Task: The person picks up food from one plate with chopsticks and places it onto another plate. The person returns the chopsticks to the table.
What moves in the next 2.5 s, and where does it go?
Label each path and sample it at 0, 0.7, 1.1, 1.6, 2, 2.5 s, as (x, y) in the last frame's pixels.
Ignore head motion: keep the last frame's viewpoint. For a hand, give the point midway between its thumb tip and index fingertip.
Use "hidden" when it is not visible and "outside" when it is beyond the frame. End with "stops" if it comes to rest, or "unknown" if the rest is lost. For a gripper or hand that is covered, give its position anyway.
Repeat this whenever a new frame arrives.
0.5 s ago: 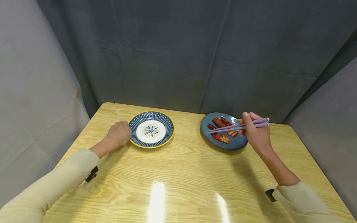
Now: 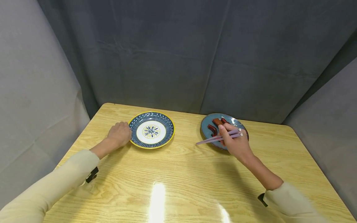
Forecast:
pair of purple chopsticks: (220, 138) (204, 150) (198, 161) (196, 162) (195, 163) (194, 164)
right hand: (223, 132) (206, 151) (199, 167) (199, 168) (201, 172) (201, 173)

